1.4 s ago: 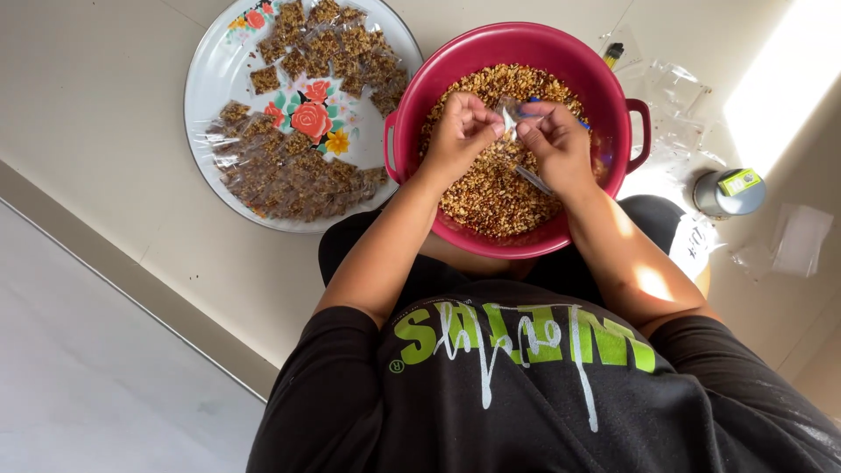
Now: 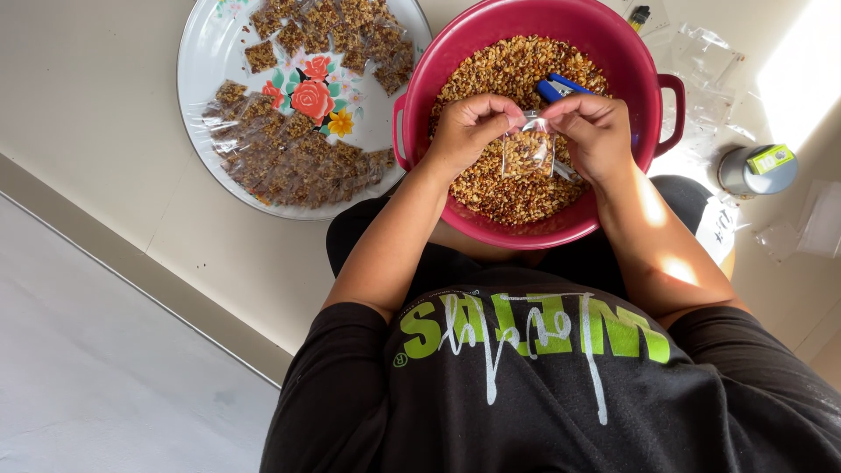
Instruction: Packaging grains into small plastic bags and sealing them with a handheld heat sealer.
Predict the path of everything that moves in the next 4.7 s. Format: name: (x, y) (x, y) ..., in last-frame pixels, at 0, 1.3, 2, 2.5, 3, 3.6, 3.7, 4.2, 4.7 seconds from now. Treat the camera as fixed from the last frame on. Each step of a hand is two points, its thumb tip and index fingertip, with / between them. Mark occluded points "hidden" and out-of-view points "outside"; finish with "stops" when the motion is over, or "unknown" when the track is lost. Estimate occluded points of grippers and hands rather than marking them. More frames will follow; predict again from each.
small clear plastic bag of grains: (527, 146) (524, 130) (530, 130) (530, 127) (535, 118) (527, 122) (527, 120) (529, 117) (516, 107)
left hand: (515, 118)/(520, 114) (513, 121)/(518, 120) (519, 124)/(520, 121) (532, 125)/(529, 126) (515, 105)/(518, 109) (511, 112)/(515, 117) (508, 107)/(512, 113) (519, 109)/(520, 110) (501, 92)/(506, 88)
right hand: (549, 115)/(548, 109) (538, 115)/(537, 116) (540, 118)/(539, 115) (537, 120)/(539, 119) (551, 106)/(559, 108) (545, 115)/(547, 116) (553, 112)/(553, 114) (536, 113)/(542, 114) (629, 56)/(626, 65)

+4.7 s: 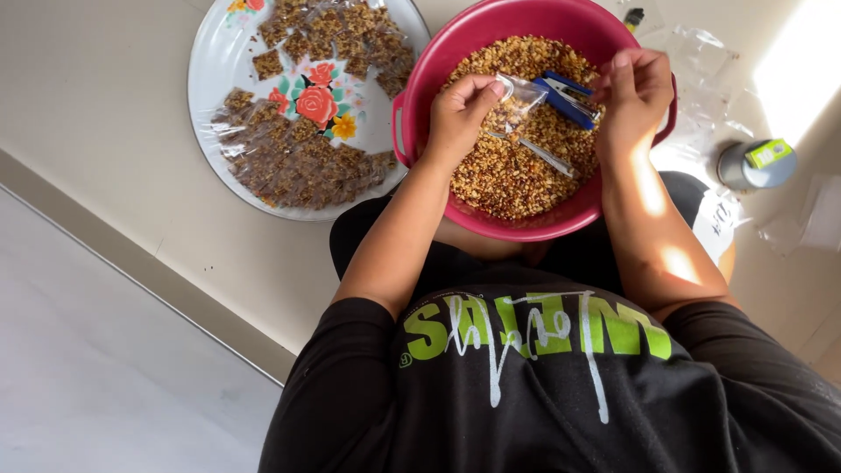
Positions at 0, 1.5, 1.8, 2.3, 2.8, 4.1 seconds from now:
small clear plastic bag of grains: (514, 105) (525, 134) (526, 134) (527, 134) (521, 139) (534, 133)
blue stapler-like handheld sealer: (568, 99) (553, 71) (554, 72) (550, 75) (551, 79) (557, 74)
left hand: (499, 90)/(504, 87) (516, 113)/(509, 111) (515, 111)/(511, 109) (523, 116)/(525, 111) (521, 120)/(516, 123) (532, 135)/(528, 129)
right hand: (622, 53)/(619, 61) (537, 83)/(542, 86) (536, 89)/(546, 87) (526, 99)/(543, 86) (524, 105)/(543, 92) (533, 93)/(549, 83)

